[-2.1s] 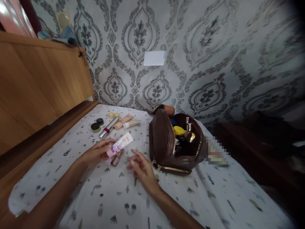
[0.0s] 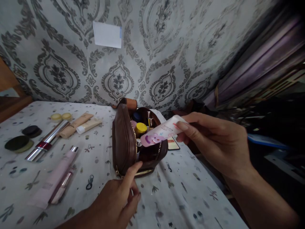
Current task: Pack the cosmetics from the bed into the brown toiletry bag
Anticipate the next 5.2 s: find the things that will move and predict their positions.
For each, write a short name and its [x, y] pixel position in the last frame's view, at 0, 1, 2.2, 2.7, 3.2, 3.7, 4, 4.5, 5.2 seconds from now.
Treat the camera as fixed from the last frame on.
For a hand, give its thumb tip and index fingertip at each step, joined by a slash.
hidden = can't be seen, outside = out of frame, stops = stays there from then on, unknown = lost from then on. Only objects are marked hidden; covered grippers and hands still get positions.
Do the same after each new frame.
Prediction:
pink and white tube with purple print: [163, 132] [133, 216] [151, 148] [151, 150] [156, 157] [149, 152] stops
left hand: [136, 193]/[143, 163] [133, 198]/[140, 189] [127, 182]/[137, 162] [122, 173]/[131, 157] [106, 157]/[111, 141] [130, 185]/[140, 173] [129, 184]/[138, 175] [121, 173]/[130, 164] [56, 149]/[58, 148]
right hand: [176, 123]/[173, 127] outside/[133, 220] [156, 147]/[151, 146] [156, 144]/[148, 142] [141, 171]/[136, 172] [153, 146]/[150, 144] [153, 141]/[149, 141] [166, 137]/[159, 136] [77, 170]/[73, 166]

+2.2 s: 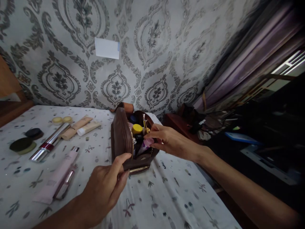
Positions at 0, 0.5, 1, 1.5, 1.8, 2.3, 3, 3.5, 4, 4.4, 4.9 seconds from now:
small pink lip gloss: [67, 183] [67, 183] [67, 183] [67, 183] [67, 183] [67, 183] [67, 183] [67, 183] [59, 197] [58, 192] [71, 163]
pink and white tube with purple print: [146, 144] [146, 145] [149, 151] [145, 148] stops
left hand: [126, 171]/[134, 154] [122, 163]/[129, 150] [109, 150]/[112, 138] [128, 174]/[137, 165] [127, 174]/[135, 167] [121, 165]/[128, 157] [61, 148]/[62, 147] [68, 161]/[67, 154] [69, 160]/[69, 153] [71, 157]/[70, 153] [68, 157]/[71, 157]
right hand: [150, 143]/[146, 143] [149, 140]/[143, 139] [138, 161]/[133, 163] [148, 143]/[145, 141] [148, 139]/[144, 140] [158, 134]/[152, 134] [81, 166]/[76, 163] [70, 169]/[69, 168] [56, 195]/[62, 180] [56, 188]/[70, 181] [78, 157]/[82, 152]

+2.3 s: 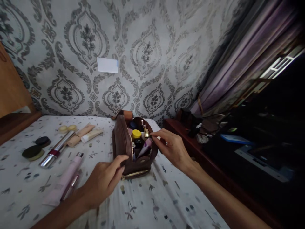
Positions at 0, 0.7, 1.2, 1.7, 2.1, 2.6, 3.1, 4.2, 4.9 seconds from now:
small pink lip gloss: [71, 186] [71, 186] [71, 186] [66, 199] [66, 193] [78, 166] [79, 159] [149, 138] [143, 149]
left hand: [122, 165]/[129, 159] [69, 153]/[69, 153] [74, 165]/[74, 159] [75, 164]/[75, 158] [77, 161]/[76, 158] [76, 160]/[77, 161] [76, 163]/[78, 157] [96, 178]/[103, 169] [132, 188]/[140, 167]
right hand: [154, 137]/[149, 137] [86, 169]/[82, 167] [76, 173]/[75, 172] [64, 197]/[69, 183] [66, 188]/[77, 183] [84, 161]/[87, 156] [82, 162]/[86, 157] [143, 143]/[151, 125] [144, 146]/[144, 141]

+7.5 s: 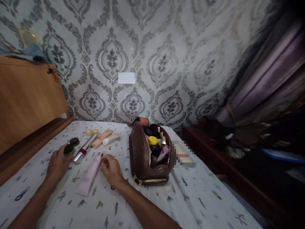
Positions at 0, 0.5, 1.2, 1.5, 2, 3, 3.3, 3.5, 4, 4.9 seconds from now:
green jar with dark lid: [69, 150] [69, 148] [85, 147] [101, 157] [99, 155] [101, 156] [104, 157] [103, 157] [104, 155] [114, 146]
left hand: [71, 153]/[66, 145] [74, 150]/[68, 147] [89, 152]/[87, 143] [102, 163]/[102, 149] [100, 161]/[100, 148] [101, 162]/[98, 147] [101, 165]/[99, 148] [101, 164]/[99, 148] [101, 163]/[98, 147] [121, 169]/[125, 162]
right hand: [103, 165]/[99, 161] [104, 162]/[100, 160] [102, 156]/[101, 155] [106, 152]/[102, 157] [103, 158]/[105, 151] [105, 154]/[103, 154] [98, 162]/[102, 154] [101, 159]/[103, 153] [104, 155]/[105, 149] [114, 152]/[116, 142]

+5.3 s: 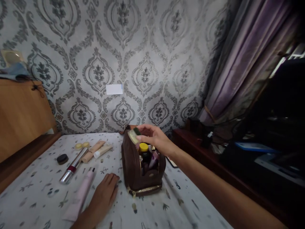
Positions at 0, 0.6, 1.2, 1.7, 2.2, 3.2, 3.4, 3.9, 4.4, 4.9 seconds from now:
left hand: [116, 185]/[120, 180] [115, 190]/[122, 182] [113, 192]/[121, 183] [114, 191]/[122, 182] [115, 190]/[121, 182] [117, 186]/[122, 184] [117, 185]/[122, 184] [116, 185]/[121, 184] [92, 163]/[96, 162] [59, 167]/[59, 160]
right hand: [135, 138]/[136, 131] [140, 139]/[137, 134] [140, 144]/[141, 140] [139, 143]/[137, 139] [141, 143]/[141, 140] [140, 149]/[140, 150] [140, 143]/[139, 146] [115, 153]/[118, 159] [98, 166]/[95, 163] [95, 172]/[92, 172]

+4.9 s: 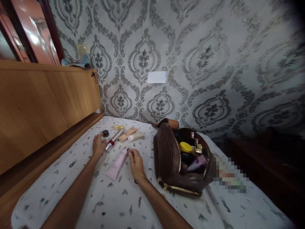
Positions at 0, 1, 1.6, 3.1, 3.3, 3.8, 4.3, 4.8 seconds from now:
small black round jar: [105, 133] [105, 135] [126, 149] [126, 152] [127, 153] [128, 153] [128, 153] [129, 156]
left hand: [104, 139]/[104, 134] [111, 135]/[108, 132] [129, 154]/[127, 143] [129, 157]/[129, 147] [130, 158]/[129, 146] [129, 159]/[129, 146] [129, 158]/[129, 149] [129, 159]/[127, 149]
right hand: [131, 153]/[128, 152] [129, 154]/[127, 154] [132, 150]/[128, 147] [132, 151]/[130, 149] [132, 150]/[130, 150] [135, 148]/[129, 154] [126, 156]/[129, 150] [125, 159]/[128, 152]

